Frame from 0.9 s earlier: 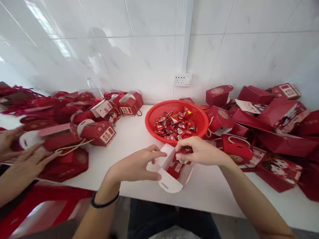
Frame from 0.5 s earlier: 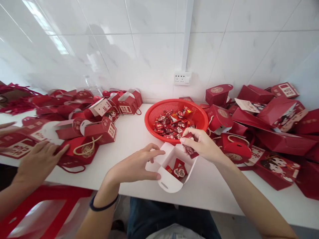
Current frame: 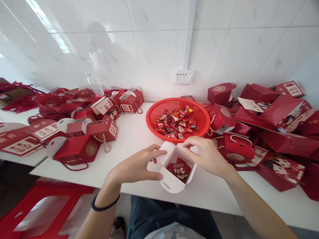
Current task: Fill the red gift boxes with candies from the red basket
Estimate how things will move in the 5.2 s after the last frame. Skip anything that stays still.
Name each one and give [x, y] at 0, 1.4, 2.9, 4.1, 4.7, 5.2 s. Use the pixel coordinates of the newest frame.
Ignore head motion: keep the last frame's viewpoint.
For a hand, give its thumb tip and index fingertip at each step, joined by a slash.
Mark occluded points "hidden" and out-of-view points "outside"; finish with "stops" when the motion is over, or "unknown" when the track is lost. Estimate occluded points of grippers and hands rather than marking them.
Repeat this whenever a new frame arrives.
small red gift box with gold lettering: [176, 169] [179, 168] [181, 165] [149, 159] [122, 110] [126, 107]
left hand: [163, 177]/[168, 154] [166, 177]/[169, 160] [179, 164]/[183, 156] [146, 160]/[146, 146] [128, 107]/[122, 102] unknown
right hand: [184, 148]/[183, 153] [194, 176]/[183, 169] [192, 159]/[186, 158] [193, 171]/[182, 161] [190, 167]/[182, 160] [185, 171]/[180, 164]

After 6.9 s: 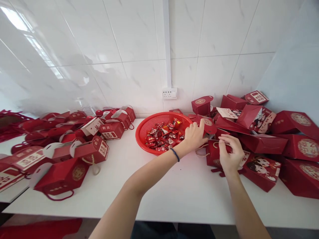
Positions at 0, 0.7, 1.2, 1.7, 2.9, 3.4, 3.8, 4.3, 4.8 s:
red gift box with rope handles: [205, 126] [193, 138] [162, 182] [159, 178] [167, 177] stops
dark red ribbon: hidden hidden [187, 222] [182, 203] stops
left hand: [204, 135]/[201, 119] [176, 127]/[185, 130] [142, 170]/[151, 171] [147, 174]/[146, 167] [159, 149]/[164, 146] [171, 147]/[171, 146] [169, 131]/[163, 129] [174, 121]/[170, 122] [172, 118]/[166, 123]
right hand: [221, 139]/[217, 139] [223, 140]/[220, 140] [168, 186]/[164, 182] [173, 182]/[170, 170] [179, 137]/[177, 135] [176, 124]/[176, 125] [176, 124]/[176, 123] [172, 127]/[174, 123] [173, 123]/[177, 123]

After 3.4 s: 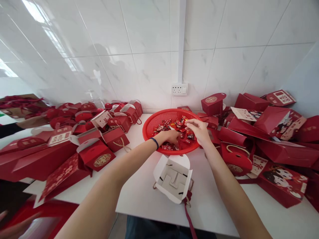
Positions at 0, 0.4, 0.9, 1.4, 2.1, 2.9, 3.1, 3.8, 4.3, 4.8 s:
handful of red wrapped candies: [183, 126] [182, 124] [183, 123] [184, 122] [192, 120] [193, 121] [193, 122] [189, 123] [190, 122] [185, 126]
left hand: [178, 146]/[178, 145] [177, 129]/[171, 127] [184, 119]/[179, 120] [182, 116]/[175, 121] [180, 131]/[184, 127] [176, 132]/[177, 133] [178, 129]/[176, 129] [182, 124]/[184, 119] [182, 121]/[180, 119] [170, 140]/[171, 137]
right hand: [186, 123]/[186, 123] [185, 122]/[186, 122] [181, 126]/[184, 121] [183, 121]/[186, 122] [194, 115]/[196, 117] [195, 116]/[197, 118] [194, 116]/[197, 118] [189, 118]/[191, 120] [192, 117]/[195, 117] [187, 123]/[188, 123]

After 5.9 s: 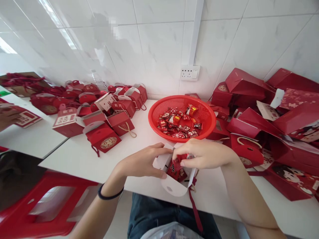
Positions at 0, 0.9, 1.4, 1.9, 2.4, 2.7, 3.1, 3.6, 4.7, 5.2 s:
red gift box with rope handles: [177, 173] [178, 173] [180, 169] [181, 169] [183, 174] [183, 175] [184, 172] [183, 168] [182, 158] [182, 157]
dark red ribbon: [194, 205] [194, 205] [194, 205] [194, 205] [194, 205] [194, 205] [194, 205] [194, 205] [201, 194] [228, 206]
left hand: [166, 177]/[175, 155] [166, 178]/[178, 155] [168, 185]/[179, 152] [175, 174]/[180, 156] [177, 170]/[177, 159] [182, 170]/[184, 165] [179, 166]/[181, 159] [168, 151]/[175, 137] [181, 165]/[176, 162] [181, 165]/[175, 163]
right hand: [183, 162]/[176, 168] [184, 162]/[180, 165] [199, 171]/[195, 161] [190, 163]/[190, 154] [194, 173]/[188, 172] [198, 166]/[197, 156] [198, 168]/[196, 158] [220, 159]/[217, 144] [204, 170]/[213, 159] [225, 188]/[229, 196]

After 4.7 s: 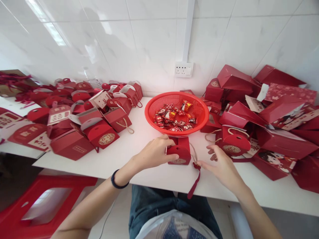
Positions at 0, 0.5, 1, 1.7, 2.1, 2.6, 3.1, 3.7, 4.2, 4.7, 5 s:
dark red ribbon: [195, 180] [219, 189] outside [259, 182] [255, 181] outside outside [314, 197] outside [278, 164] [221, 158]
left hand: [177, 155]/[172, 153] [177, 155]/[171, 154] [179, 150]/[178, 148] [203, 156]/[201, 146] [227, 151]/[224, 148] outside unknown
right hand: [199, 159]/[206, 149] [218, 174]/[221, 181] [317, 220]/[318, 225] [256, 171]/[257, 170] [253, 173]/[254, 171] [313, 191]/outside outside [314, 187]/outside outside [274, 156]/[278, 162] [220, 157]/[220, 157]

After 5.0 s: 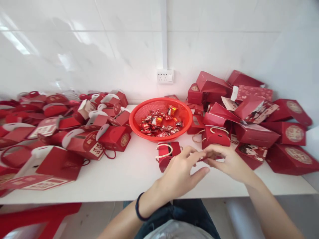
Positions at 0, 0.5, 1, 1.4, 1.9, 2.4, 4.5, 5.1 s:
red gift box with rope handles: [168, 155] [168, 155] [168, 155] [170, 158] [166, 160] [169, 161] [128, 102] [129, 100]
dark red ribbon: [205, 158] [134, 114] hidden hidden hidden hidden hidden hidden
left hand: [205, 168]/[208, 157] [127, 112]/[129, 112] unknown
right hand: [204, 158]/[205, 157] [201, 161]/[201, 161] [213, 165]/[211, 162] [185, 167]/[184, 151] [176, 167]/[174, 157] [174, 168]/[172, 156] unknown

